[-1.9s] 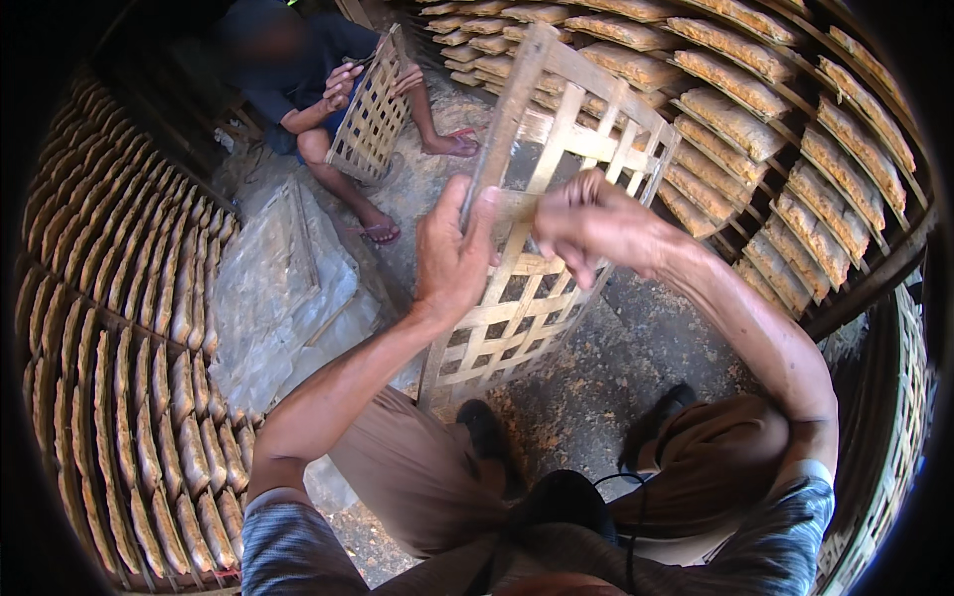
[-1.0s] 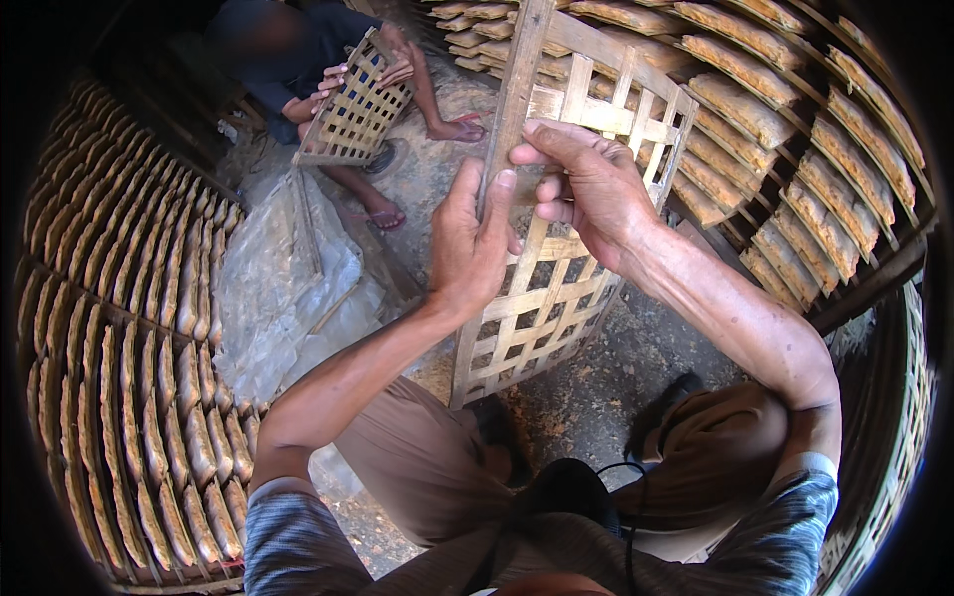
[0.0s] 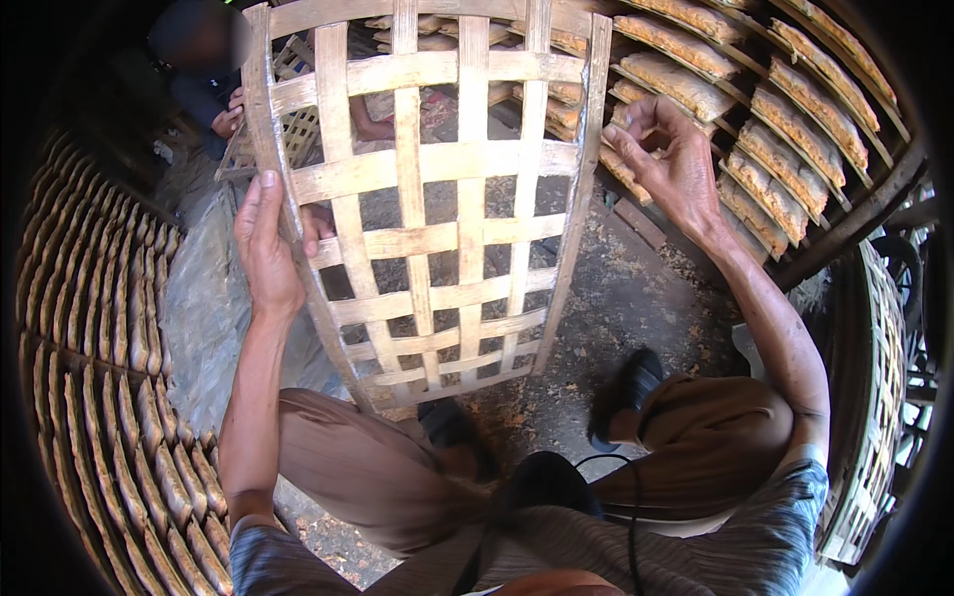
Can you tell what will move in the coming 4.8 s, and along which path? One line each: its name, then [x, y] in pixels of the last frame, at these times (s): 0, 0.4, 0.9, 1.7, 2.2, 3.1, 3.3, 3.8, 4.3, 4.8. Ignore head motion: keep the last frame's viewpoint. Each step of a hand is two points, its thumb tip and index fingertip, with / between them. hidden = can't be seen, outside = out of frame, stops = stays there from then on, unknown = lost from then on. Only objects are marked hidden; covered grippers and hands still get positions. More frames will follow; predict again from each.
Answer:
woven bamboo lattice tray: [440, 241] [459, 245] [466, 248] [453, 236] [460, 244] [459, 239] [460, 243] [464, 243] [450, 226] [462, 256]
left hand: [270, 174]/[303, 177] [280, 185]/[316, 190] [300, 192]/[334, 195] [262, 194]/[299, 190] [279, 195]/[312, 192] [270, 198]/[305, 199] [276, 192]/[313, 199] [286, 194]/[321, 200] [262, 183]/[299, 180] [302, 185]/[342, 189]
right hand: [610, 134]/[627, 125] [616, 115]/[634, 70] [625, 107]/[627, 97] [617, 153]/[629, 154] [611, 128]/[621, 128] [606, 164]/[620, 161] [604, 143]/[604, 121] [612, 143]/[616, 135] [562, 190]/[568, 191] [493, 237]/[507, 231]

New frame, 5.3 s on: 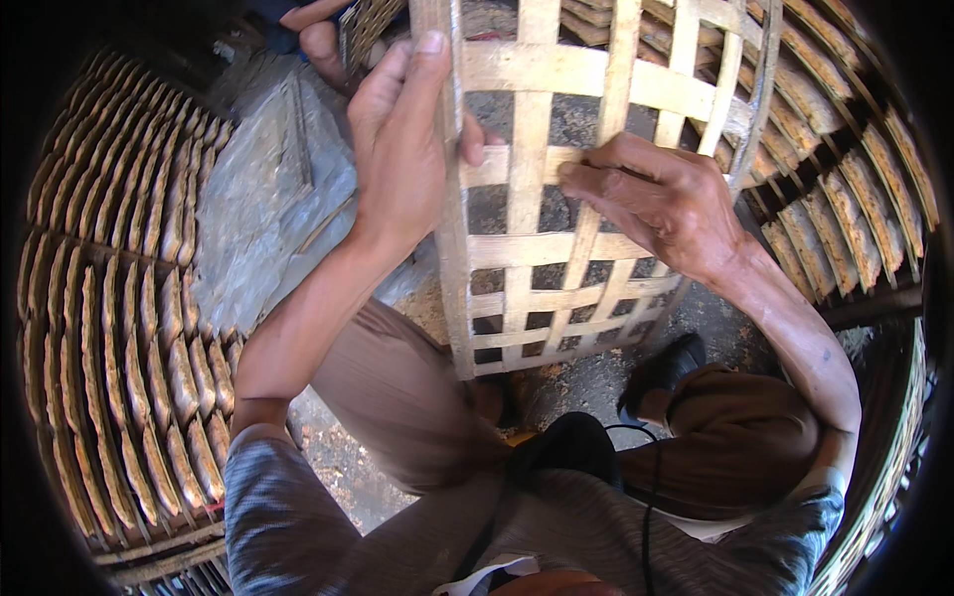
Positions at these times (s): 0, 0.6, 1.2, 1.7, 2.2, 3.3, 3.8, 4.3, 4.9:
woven bamboo lattice tray: [584, 167] [550, 138] [572, 31] [540, 13] [519, 50] [592, 147] [599, 173] [615, 182] [590, 165]
left hand: [430, 38]/[479, 59] [364, 32]/[411, 35] outside outside [300, 15]/[336, 6] outside outside [399, 34]/[448, 61] [401, 150]/[421, 186]
right hand: [588, 191]/[578, 179] [668, 194]/[678, 204] [536, 163]/[526, 170] [510, 146]/[497, 153] [651, 209]/[662, 211] [754, 132]/[732, 141] [765, 131]/[736, 140] [793, 107]/[757, 114] [785, 130]/[785, 112]

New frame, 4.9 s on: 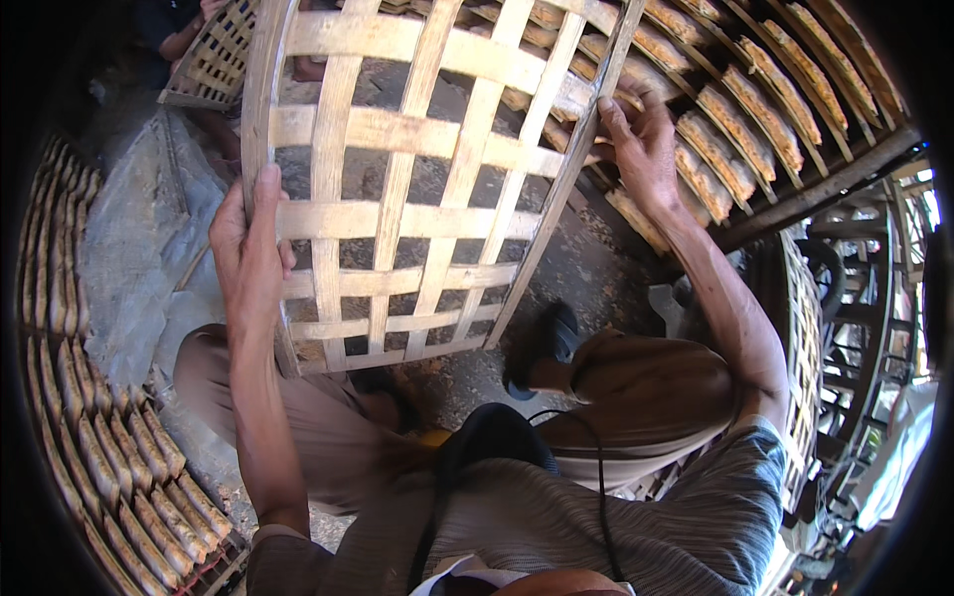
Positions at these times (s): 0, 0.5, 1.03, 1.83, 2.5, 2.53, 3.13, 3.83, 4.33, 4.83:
woven bamboo lattice tray: [425, 156] [422, 141] [430, 151] [403, 176] [380, 191] [382, 195] [382, 186] [372, 170] [383, 196] [374, 196]
left hand: [267, 165]/[283, 198] [271, 158]/[295, 168] [292, 92]/[284, 120] [296, 48]/[298, 88] [282, 67]/[292, 90] [286, 64]/[297, 86] [308, 58]/[319, 80] [271, 58]/[281, 67] [300, 59]/[301, 68] [285, 62]/[297, 74]
right hand: [603, 99]/[604, 85] [624, 82]/[626, 68] [653, 97]/[663, 96] [530, 201]/[521, 177] [515, 219]/[503, 201] [516, 217]/[505, 202] [509, 225]/[503, 221] [516, 209]/[499, 191] [508, 248]/[501, 246] [496, 274]/[500, 270]

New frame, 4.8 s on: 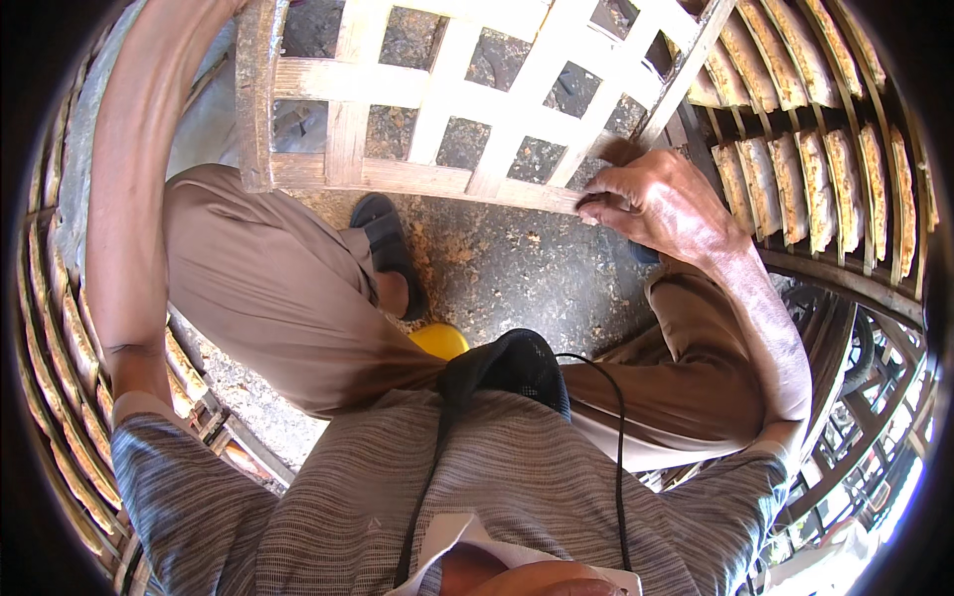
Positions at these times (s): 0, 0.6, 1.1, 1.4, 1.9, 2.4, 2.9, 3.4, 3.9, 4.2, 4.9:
woven bamboo lattice tray: [484, 37] outside outside hidden hidden outside outside outside outside outside outside
right hand: [602, 204]/[607, 200] [692, 135]/[696, 167] [796, 66]/[761, 62] [797, 79]/[780, 68] [857, 99]/[868, 89] [855, 117]/[865, 111] [832, 101]/[854, 102] [805, 120]/[837, 117] [854, 90]/[819, 57] [846, 63]/[816, 39] [824, 78]/[803, 85]

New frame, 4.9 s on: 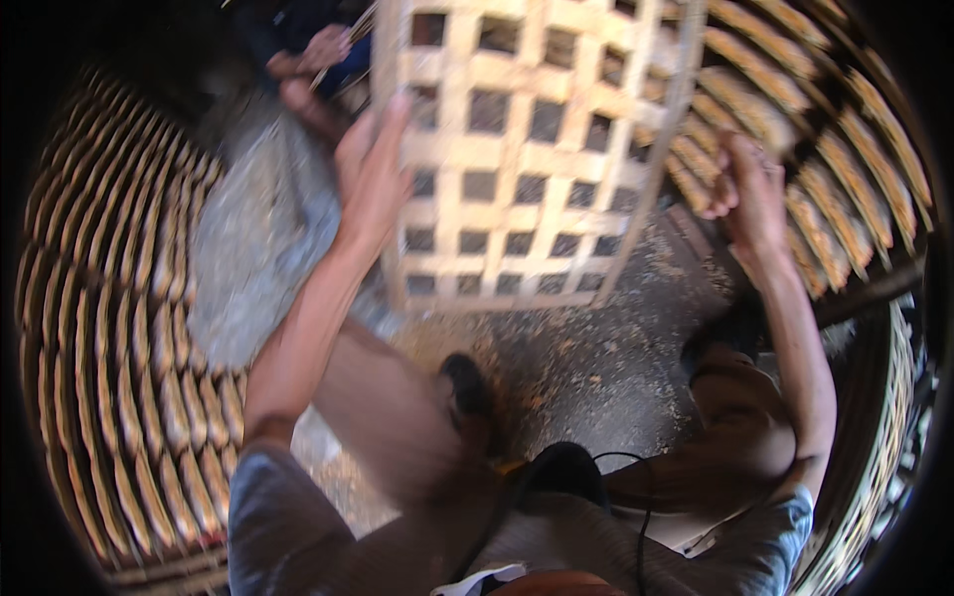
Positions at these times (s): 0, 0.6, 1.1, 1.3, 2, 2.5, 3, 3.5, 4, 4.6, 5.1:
woven bamboo lattice tray: [537, 97] [535, 109] [513, 81] [480, 73] [509, 86] [507, 95] [544, 115] [539, 111] [545, 104] [591, 126] [611, 174]
left hand: [397, 102]/[413, 130] [396, 75]/[422, 91] [387, 62]/[420, 80] [361, 67]/[395, 78] [350, 76]/[374, 97] [371, 79]/[389, 107] [405, 74]/[420, 106] [394, 74]/[411, 109] [404, 77]/[418, 114] [450, 96]/[453, 135] [477, 121]/[472, 149]
right hand: [722, 135]/[714, 155] [599, 216]/[588, 210] [466, 232]/[463, 238] [450, 225]/[439, 228] [457, 213]/[455, 214] [613, 273]/[607, 264] [601, 221]/[601, 207] [638, 183]/[633, 169] [648, 185]/[667, 185] [649, 157]/[655, 127] [662, 145]/[669, 180]

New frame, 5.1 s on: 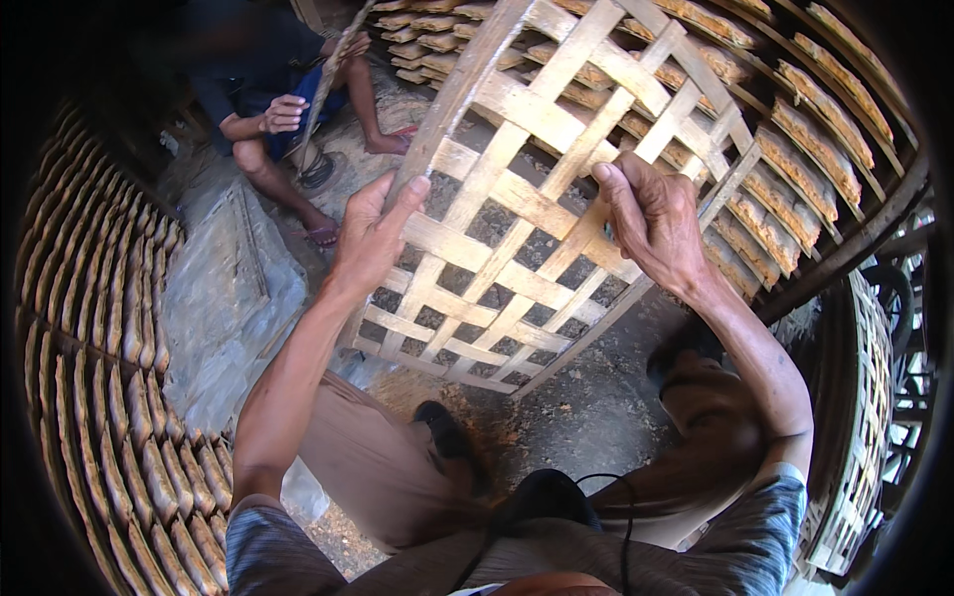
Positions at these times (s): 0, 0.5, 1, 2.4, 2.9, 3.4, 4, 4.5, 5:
woven bamboo lattice tray: [544, 216] [548, 262] [547, 279] [497, 249] [506, 239] [490, 243] [490, 256] [507, 276] [507, 282]
left hand: [416, 183]/[414, 209] [465, 216]/[463, 217] [499, 257]/[480, 243] [304, 145]/[308, 156] [334, 149]/[332, 156] [358, 156]/[354, 165] [379, 169]/[376, 178] [414, 187]/[405, 199] [417, 190]/[406, 204]
right hand: [586, 183]/[598, 213] [564, 224]/[535, 177] [561, 223]/[557, 192] [618, 184]/[623, 191] [614, 208]/[625, 200] [607, 225]/[599, 203] [604, 232]/[605, 217] [593, 227]/[589, 211] [583, 249]/[579, 226]

